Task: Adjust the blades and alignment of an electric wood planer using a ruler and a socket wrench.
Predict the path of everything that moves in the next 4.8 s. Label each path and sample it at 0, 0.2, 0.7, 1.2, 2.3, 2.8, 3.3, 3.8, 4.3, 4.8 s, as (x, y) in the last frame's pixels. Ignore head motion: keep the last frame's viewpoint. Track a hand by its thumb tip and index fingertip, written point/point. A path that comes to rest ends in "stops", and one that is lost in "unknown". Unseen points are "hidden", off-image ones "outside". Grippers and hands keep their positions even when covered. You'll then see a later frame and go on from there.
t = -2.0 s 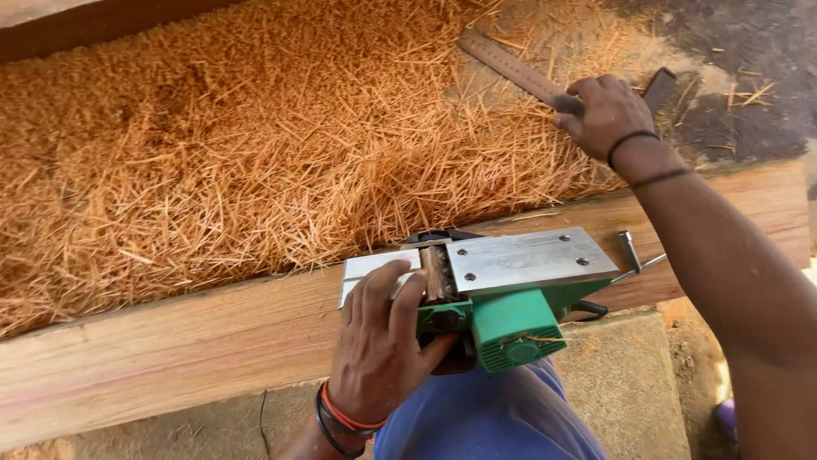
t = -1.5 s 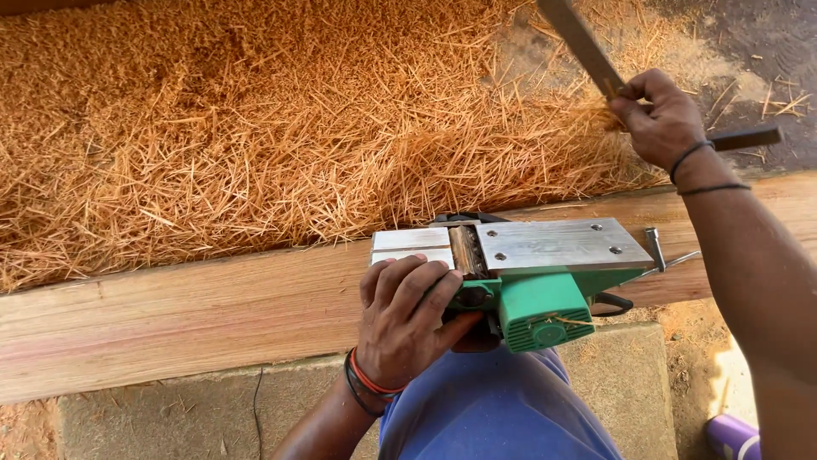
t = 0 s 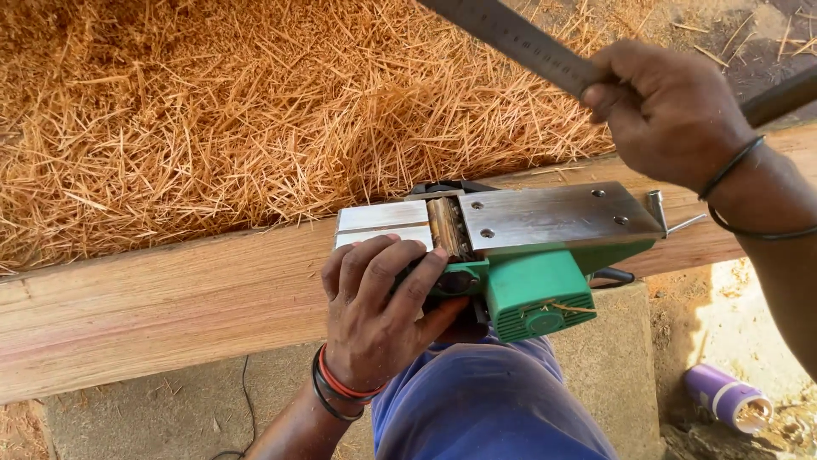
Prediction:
steel try square ruler with black handle: (555, 64) (542, 105) (542, 123) (505, 177) (494, 168) stops
left hand: (461, 300)/(443, 253) (458, 296)/(443, 248) (454, 280)/(437, 257) (461, 291)/(441, 248) (456, 289)/(444, 239) (459, 291)/(444, 242) (462, 294)/(446, 241) (458, 294)/(439, 244) (459, 288)/(443, 241) (459, 287)/(442, 239)
right hand: (595, 89)/(600, 86) (580, 120)/(571, 115) (570, 155)/(558, 125) (529, 195)/(519, 171) (534, 183)/(526, 154) (529, 182)/(521, 157) (520, 190)/(515, 165) (520, 188)/(520, 163) (536, 190)/(531, 161) (536, 185)/(528, 159)

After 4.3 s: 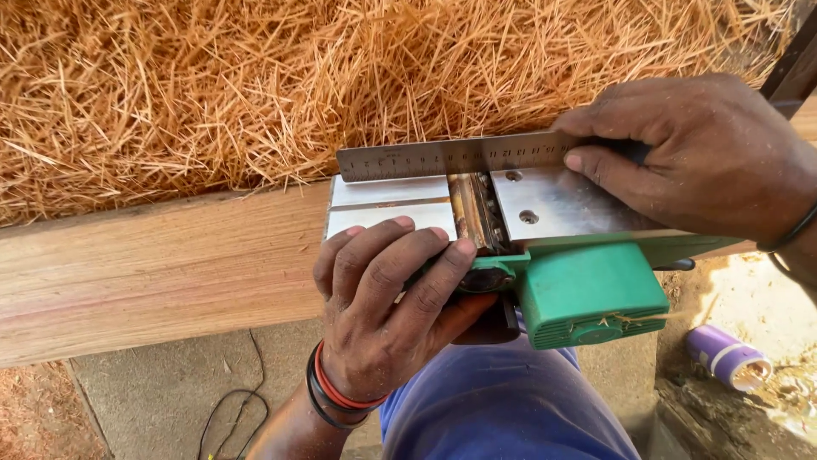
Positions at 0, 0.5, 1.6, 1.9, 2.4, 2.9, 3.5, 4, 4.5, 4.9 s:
left hand: (485, 296)/(469, 245) (484, 294)/(468, 243) (485, 296)/(470, 244) (484, 297)/(470, 243) (484, 295)/(469, 245) (483, 295)/(466, 241) (475, 251)/(501, 135) (478, 249)/(487, 128) (482, 243)/(472, 125) (484, 245)/(472, 132)
right hand: (577, 171)/(571, 134) (578, 165)/(568, 131) (577, 163)/(568, 133) (579, 162)/(568, 130) (578, 159)/(568, 126) (577, 159)/(567, 127) (579, 155)/(559, 142) (572, 150)/(555, 138) (574, 151)/(556, 131) (577, 154)/(562, 130)

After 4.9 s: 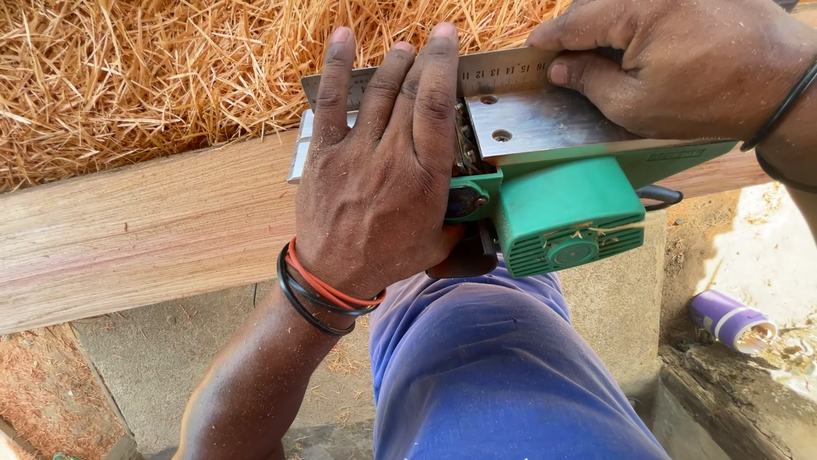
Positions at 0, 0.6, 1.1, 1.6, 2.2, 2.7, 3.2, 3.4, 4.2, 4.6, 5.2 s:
green electric wood planer: (504, 164) (506, 165) (501, 160) (506, 142) (504, 149) (504, 149) (500, 147) (499, 148) (499, 152) (496, 150) (488, 148)
left hand: (459, 169)/(433, 29) (461, 179)/(434, 35) (484, 173)/(430, 57) (471, 212)/(394, 36) (468, 207)/(400, 26) (466, 213)/(403, 27) (467, 204)/(402, 29) (464, 200)/(402, 26) (444, 163)/outside (444, 144)/(419, 9) (433, 199)/(431, 133)
right hand: (555, 76)/(540, 54) (557, 78)/(536, 58) (555, 78)/(537, 48) (560, 70)/(548, 45) (560, 79)/(550, 49) (558, 74)/(551, 45) (557, 73)/(549, 39) (558, 76)/(550, 43) (557, 72)/(548, 46) (554, 73)/(545, 39) (558, 74)/(552, 45)

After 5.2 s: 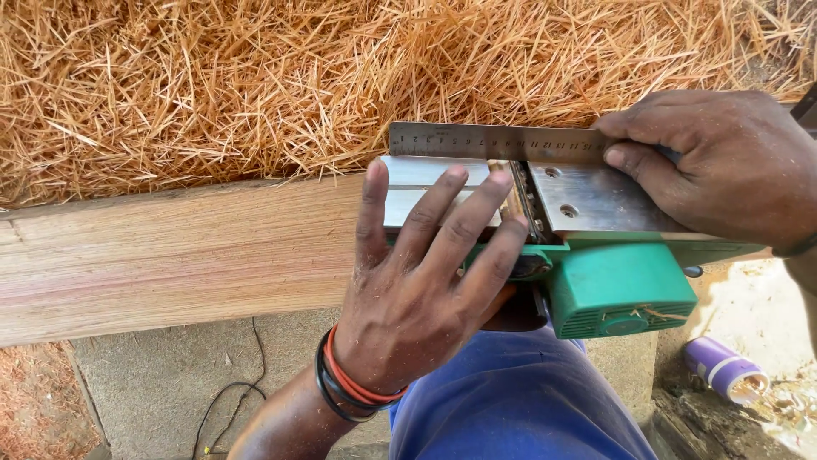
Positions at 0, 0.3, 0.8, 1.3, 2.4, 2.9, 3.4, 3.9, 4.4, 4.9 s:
steel try square ruler with black handle: (572, 146) (571, 143) (584, 121) (664, 45) (648, 51) stops
metal T-handle socket wrench: hidden hidden hidden (753, 204) (731, 141) (554, 143) (544, 137) (537, 141) (522, 166) (498, 138)
green electric wood planer: (564, 238) (564, 235) (567, 230) (574, 237) (545, 215) (543, 237) (537, 225) (532, 221) stops
left hand: (504, 273)/(513, 219) (488, 267)/(512, 219) (504, 278)/(517, 215) (505, 286)/(513, 225) (502, 272)/(520, 238) (483, 288)/(532, 251) (483, 269)/(522, 237) (493, 266)/(515, 237) (491, 266)/(509, 237) (480, 276)/(509, 242)
right hand: (613, 157)/(607, 129) (612, 162)/(607, 128) (628, 135)/(623, 107) (704, 59)/(704, 42) (753, 206)/(735, 185) (586, 184)/(587, 178) (566, 184)/(580, 178) (573, 188)/(569, 195) (598, 205)/(565, 194) (596, 181)/(539, 173)

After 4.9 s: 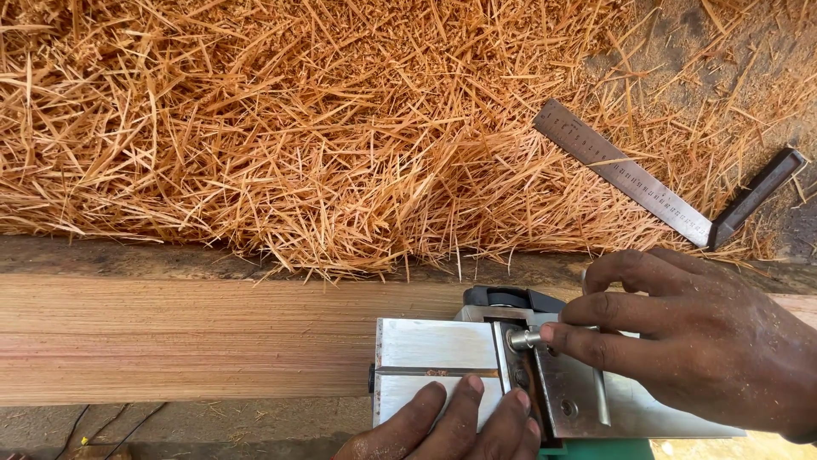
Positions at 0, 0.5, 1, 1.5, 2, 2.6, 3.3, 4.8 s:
steel try square ruler with black handle: (656, 197) (656, 197) (656, 197) (635, 185) outside (589, 312) (591, 309) (578, 312)
metal T-handle socket wrench: (541, 337) (549, 345) (710, 348) (757, 388) (757, 388) hidden hidden hidden
green electric wood planer: (536, 390) (541, 394) (547, 419) (564, 443) (570, 433) (570, 433) (573, 428) (568, 442)
left hand: (473, 424)/(516, 416) (479, 431)/(518, 425) outside/(514, 430) outside/(518, 436) outside/(512, 444) (490, 458)/(487, 362) (494, 454)/(493, 355) (487, 456)/(490, 350)
right hand: (604, 357)/(552, 330) (616, 377)/(561, 334) (703, 328)/(707, 321) (641, 209)/(667, 185) (786, 238)/(786, 210) (625, 320)/(616, 279) (623, 320)/(620, 281) (617, 323)/(615, 282)

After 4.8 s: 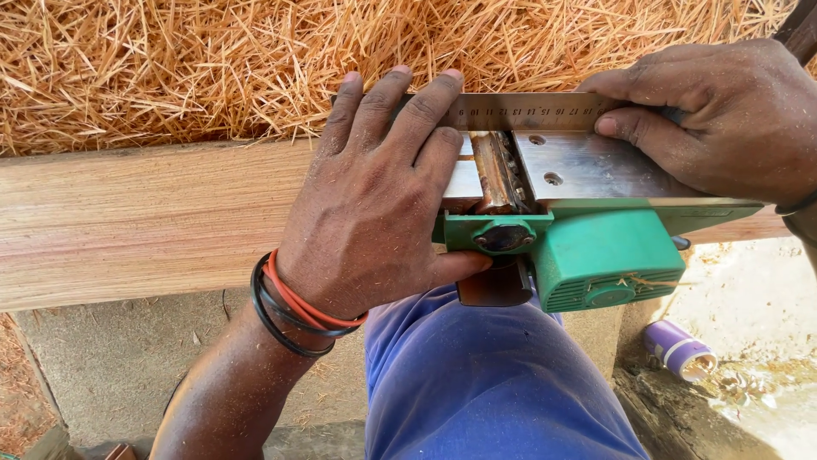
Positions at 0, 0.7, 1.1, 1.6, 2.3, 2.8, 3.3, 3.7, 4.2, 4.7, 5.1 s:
steel try square ruler with black handle: (551, 111) (569, 102) (571, 103) (580, 102) (575, 110) (577, 108) (572, 109) (545, 115) (552, 116) (560, 111) (598, 102)
left hand: (479, 255)/(450, 123) (476, 260)/(448, 132) (475, 261)/(449, 128) (484, 256)/(486, 192) (482, 258)/(494, 192) (482, 255)/(498, 189) (482, 253)/(495, 189) (478, 246)/(497, 188) stops

